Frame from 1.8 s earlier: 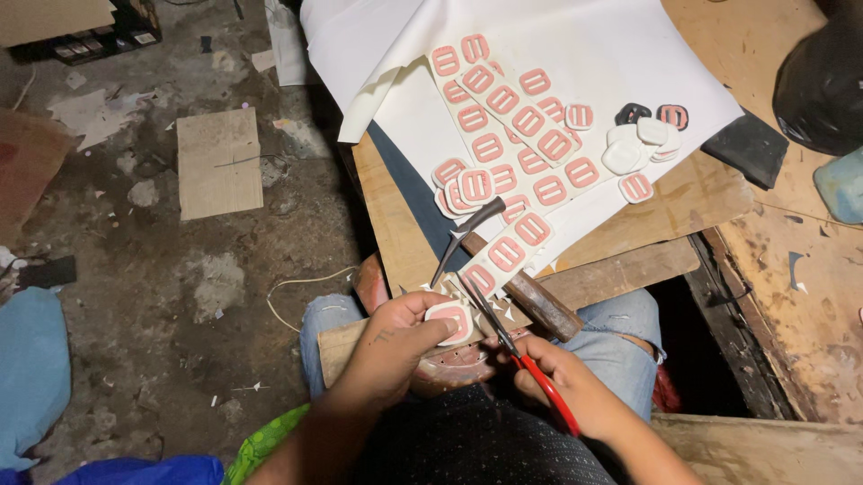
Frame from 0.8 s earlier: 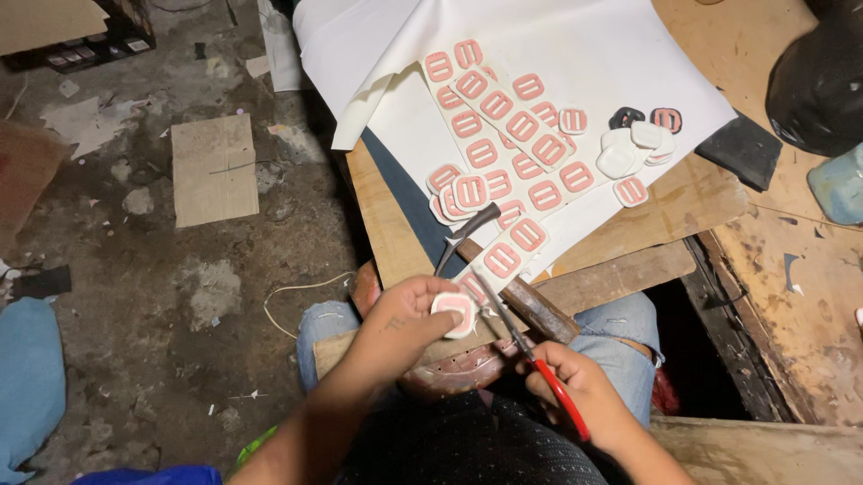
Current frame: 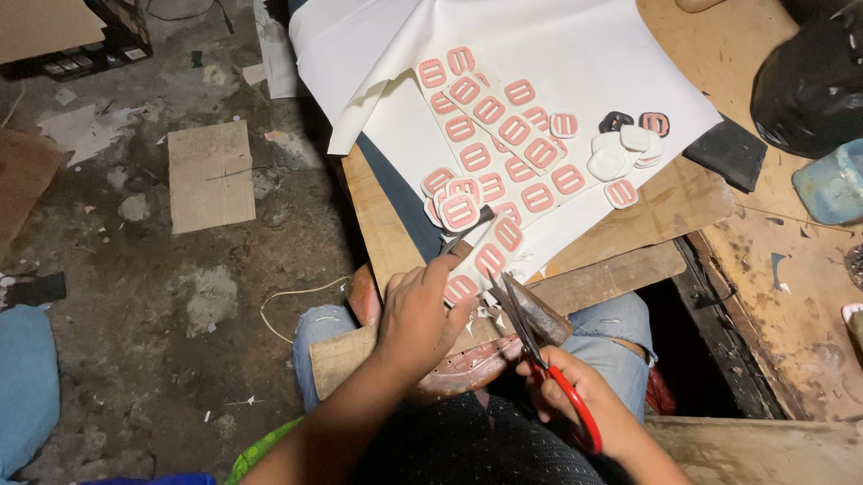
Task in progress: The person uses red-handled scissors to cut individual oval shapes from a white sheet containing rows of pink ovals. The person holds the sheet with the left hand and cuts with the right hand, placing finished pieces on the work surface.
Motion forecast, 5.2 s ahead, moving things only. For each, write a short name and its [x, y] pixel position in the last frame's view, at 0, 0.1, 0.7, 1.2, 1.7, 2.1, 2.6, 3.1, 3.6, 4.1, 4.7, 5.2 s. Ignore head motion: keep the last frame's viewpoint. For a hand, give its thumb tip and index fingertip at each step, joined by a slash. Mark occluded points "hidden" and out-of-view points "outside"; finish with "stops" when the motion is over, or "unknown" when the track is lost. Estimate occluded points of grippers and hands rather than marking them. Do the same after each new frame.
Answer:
red-handled scissors: [543, 365] [547, 374] [507, 358] [510, 359] [513, 355] [510, 358] [516, 365] [507, 363] [515, 369] [510, 366] stops
short white strip of pink ovals: [485, 261] [478, 256] [480, 286] [481, 287] [507, 272] stops
pink oval cutout: hidden hidden hidden hidden [451, 306] [457, 324] [448, 325] stops
left hand: [470, 302]/[457, 266] [458, 290]/[451, 268] [448, 299]/[439, 272] [445, 301]/[435, 277] [453, 305]/[447, 281] [459, 322]/[451, 296] [451, 320]/[443, 300] [459, 329]/[470, 324] [448, 332]/[471, 320] [456, 332]/[472, 328] [448, 330]/[468, 325] [447, 326]/[455, 312]
right hand: [539, 382]/[522, 375] [545, 390]/[527, 384] [502, 380]/[503, 379] [508, 377]/[513, 386] [507, 376]/[491, 359] [501, 381]/[493, 363] [513, 382]/[505, 382] [502, 389]/[494, 373] [516, 390]/[508, 387] [506, 393]/[500, 379] [514, 388]/[506, 384] [511, 386]/[489, 360]

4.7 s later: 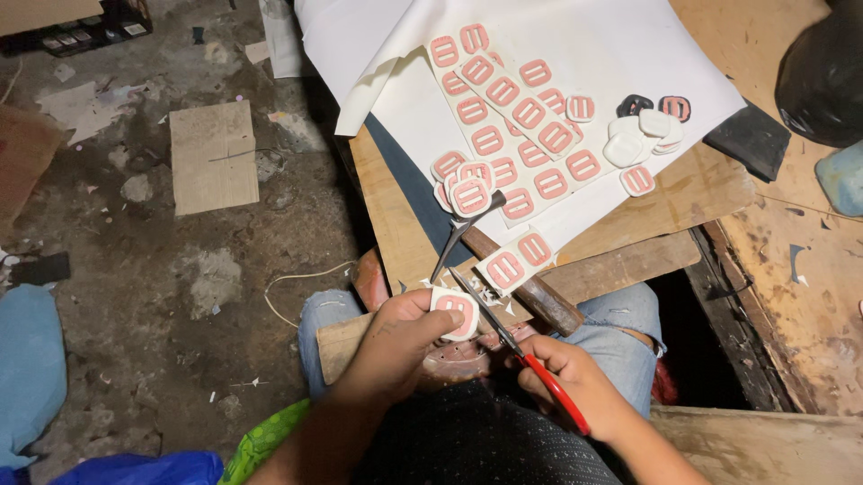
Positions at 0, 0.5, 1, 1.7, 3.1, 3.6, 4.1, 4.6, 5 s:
red-handled scissors: [520, 354] [521, 351] [516, 352] [560, 334] [523, 349] [519, 342] [498, 351] [500, 396] [532, 337]
short white strip of pink ovals: [519, 260] [519, 260] [519, 260] [519, 260] [487, 279] [504, 264] [515, 259] stops
pink oval cutout: [454, 314] [455, 313] [459, 318] [475, 212] stops
pink oval cutout: hidden hidden hidden hidden hidden [456, 280] [467, 275] [420, 246] [444, 316]
left hand: [456, 317]/[476, 313] [454, 313]/[463, 299] [461, 317]/[479, 314] [480, 241]/[461, 210] [474, 284]/[471, 269] [466, 272]/[460, 259] [478, 268]/[471, 266] [432, 247]/[425, 239] [441, 328]/[442, 309]
right hand: [520, 376]/[512, 372] [518, 375]/[496, 348] [511, 373]/[506, 368] [563, 347]/[538, 349] [516, 373]/[512, 360] [514, 360]/[515, 365] [489, 373]/[510, 372] [505, 445]/[508, 406] [503, 382]/[511, 341]

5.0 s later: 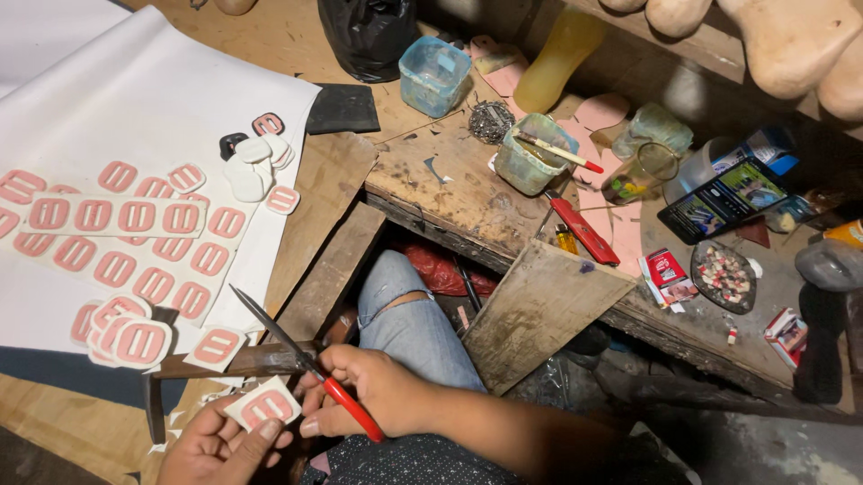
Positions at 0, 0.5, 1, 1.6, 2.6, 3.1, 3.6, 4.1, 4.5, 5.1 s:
red-handled scissors: [318, 370] [323, 365] [327, 362] [329, 381] [327, 386] [341, 377] [337, 383] [339, 381] [349, 375] [340, 384]
pink oval cutout: [264, 408] [286, 410] [269, 400] [242, 397] [249, 404] [233, 409] [244, 409] [252, 411] [241, 406] [254, 411]
left hand: [267, 422]/[260, 403] [260, 428]/[259, 413] [262, 398]/[274, 384] [226, 399]/[231, 376] [245, 399]/[254, 379] [234, 406]/[247, 382] [246, 406]/[257, 388] [255, 406]/[271, 389] [243, 405]/[236, 387] [252, 405]/[270, 388]
right hand: [315, 432]/[309, 387] [313, 415]/[310, 378] [321, 402]/[311, 377] [329, 407]/[314, 396] [331, 414]/[326, 397] [353, 403]/[354, 394] [347, 410]/[338, 397] [345, 408]/[339, 398] [357, 400]/[354, 394] [348, 410]/[340, 400]

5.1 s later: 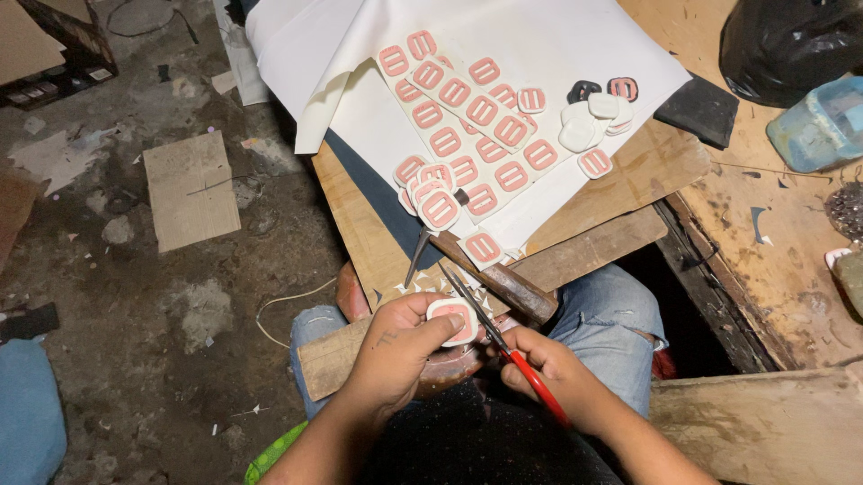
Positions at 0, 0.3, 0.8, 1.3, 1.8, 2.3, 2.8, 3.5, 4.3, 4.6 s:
red-handled scissors: [507, 349] [520, 349] [545, 329] [541, 325] [515, 340] [510, 345] stops
short white strip of pink ovals: [483, 248] [483, 248] [483, 249] [473, 261] [460, 301] [456, 316] [447, 307] [453, 318] stops
pink oval cutout: [452, 322] [446, 315] [442, 213] stops
left hand: [456, 317]/[471, 313] [453, 312]/[466, 306] [485, 267]/[483, 246] [476, 278]/[464, 246] [466, 298]/[469, 282] [464, 316]/[477, 312] [454, 313]/[466, 298] [460, 320]/[475, 310] [456, 319]/[470, 305] [452, 319]/[470, 312]
right hand: [504, 375]/[497, 360] [519, 370]/[515, 365] [543, 341]/[525, 344] [536, 338]/[520, 339] [510, 359]/[498, 348] [504, 368]/[498, 354] [513, 371]/[516, 368] [506, 369]/[499, 359] [502, 369]/[494, 355] [507, 369]/[500, 365]

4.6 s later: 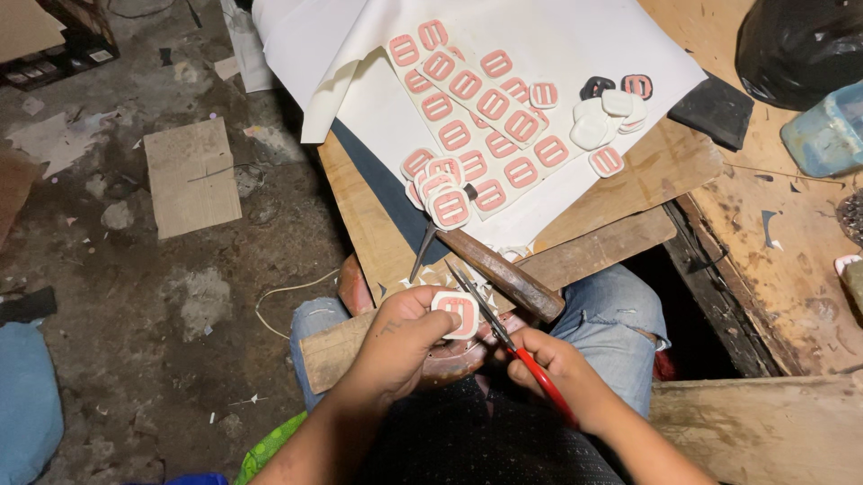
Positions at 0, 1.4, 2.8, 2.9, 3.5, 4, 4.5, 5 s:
red-handled scissors: [514, 346] [528, 347] [540, 196] [540, 199] [537, 211] [571, 206] [535, 362] [497, 336]
short white strip of pink ovals: [454, 315] [450, 302] [437, 202] [428, 199] stops
long white strip of pink ovals: [479, 96] [479, 96] [479, 96] [479, 96] [476, 108] [487, 134] [476, 246] [478, 257]
left hand: [456, 315]/[475, 309] [449, 302]/[459, 290] [436, 180]/[419, 145] [434, 156]/[428, 127] [445, 92]/[426, 48] [444, 147]/[446, 133] [436, 277]/[434, 262] [436, 293]/[438, 280]
right hand: [509, 367]/[502, 362] [524, 370]/[529, 368] [540, 223]/[572, 214] [539, 224]/[570, 210] [535, 231]/[562, 211] [554, 235]/[570, 219] [533, 384]/[530, 379] [497, 364]/[508, 366]

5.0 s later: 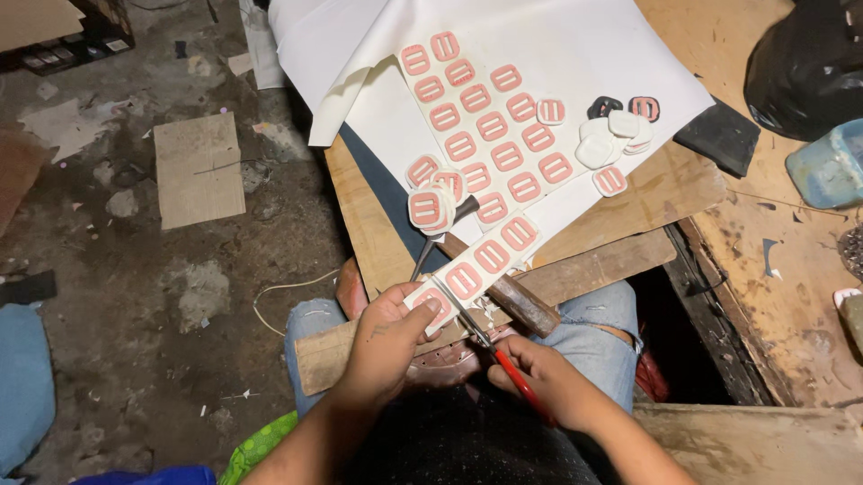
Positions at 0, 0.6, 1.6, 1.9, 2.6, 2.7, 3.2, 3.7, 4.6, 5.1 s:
red-handled scissors: [492, 348] [498, 353] [560, 382] [555, 380] [504, 360] [503, 360] [508, 357] [517, 361] [530, 365] [511, 354]
long white strip of pink ovals: [477, 268] [480, 269] [491, 263] [471, 248] [468, 295] [467, 295] [469, 293] [487, 273] [469, 269] [473, 288]
pink oval cutout: hidden hidden hidden hidden hidden hidden [443, 324] [438, 305] [440, 320] [440, 320]
left hand: [434, 301]/[436, 288] [435, 305]/[438, 291] [464, 291]/[451, 271] [463, 283]/[463, 269] [438, 317]/[446, 317] [438, 317]/[447, 318] [439, 317]/[449, 320] [427, 275]/[426, 264] [449, 275]/[454, 259] [454, 292]/[456, 276]
right hand: [491, 375]/[501, 378] [500, 373]/[508, 382] [559, 413]/[539, 391] [557, 406]/[538, 387] [507, 396]/[499, 372] [506, 395]/[500, 375] [510, 387]/[522, 386] [515, 389]/[522, 385] [529, 385]/[512, 373] [506, 382]/[503, 370]

